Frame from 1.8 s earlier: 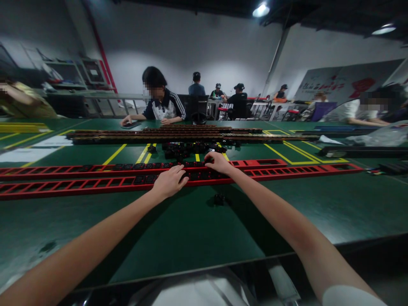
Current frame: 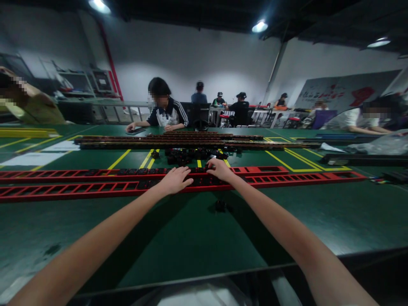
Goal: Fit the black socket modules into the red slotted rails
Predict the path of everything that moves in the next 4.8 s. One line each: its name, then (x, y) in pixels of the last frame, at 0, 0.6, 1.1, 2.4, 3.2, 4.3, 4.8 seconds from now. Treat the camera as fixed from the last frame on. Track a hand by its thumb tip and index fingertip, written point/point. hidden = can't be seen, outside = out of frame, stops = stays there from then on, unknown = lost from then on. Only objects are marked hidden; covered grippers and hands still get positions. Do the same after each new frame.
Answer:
right hand: (208, 172)/(208, 168) (207, 172)/(207, 170) (207, 172)/(207, 172) (207, 171)/(205, 171) (207, 171)/(207, 169) (211, 167)/(216, 170) (216, 164)/(216, 162)

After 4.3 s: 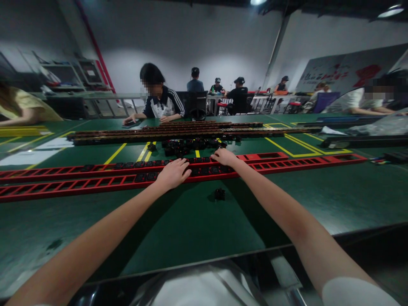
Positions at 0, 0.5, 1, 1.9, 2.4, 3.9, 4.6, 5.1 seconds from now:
black socket module: hidden hidden (219, 149) (222, 148) (217, 155) stops
right hand: (211, 156)/(216, 159) (215, 152)/(215, 151) (218, 152)/(217, 148) (219, 151)/(217, 145) (217, 158)/(211, 148) (221, 159)/(210, 154) (217, 157)/(217, 156) (216, 158)/(214, 158)

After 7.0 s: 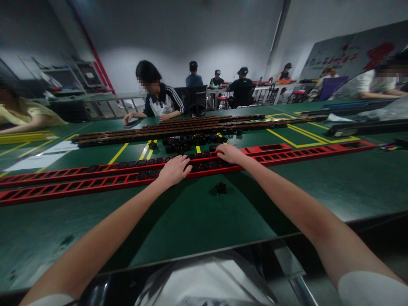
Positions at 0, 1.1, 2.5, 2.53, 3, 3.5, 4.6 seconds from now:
black socket module: (221, 188) (216, 152) stops
right hand: (218, 154)/(215, 154) (222, 157)/(215, 149) (218, 151)/(212, 146) (218, 151)/(212, 146) (216, 151)/(211, 144) (218, 150)/(215, 150) (215, 153)/(216, 152)

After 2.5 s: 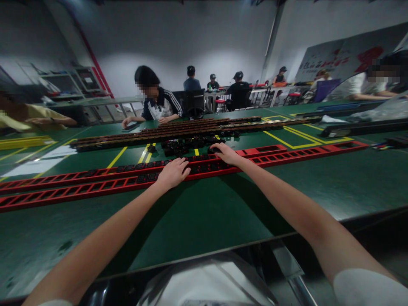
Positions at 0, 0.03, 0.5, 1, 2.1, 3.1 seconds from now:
right hand: (216, 153)/(210, 149) (216, 153)/(210, 149) (214, 153)/(209, 147) (216, 153)/(213, 152) (213, 156)/(214, 154) (217, 157)/(216, 156)

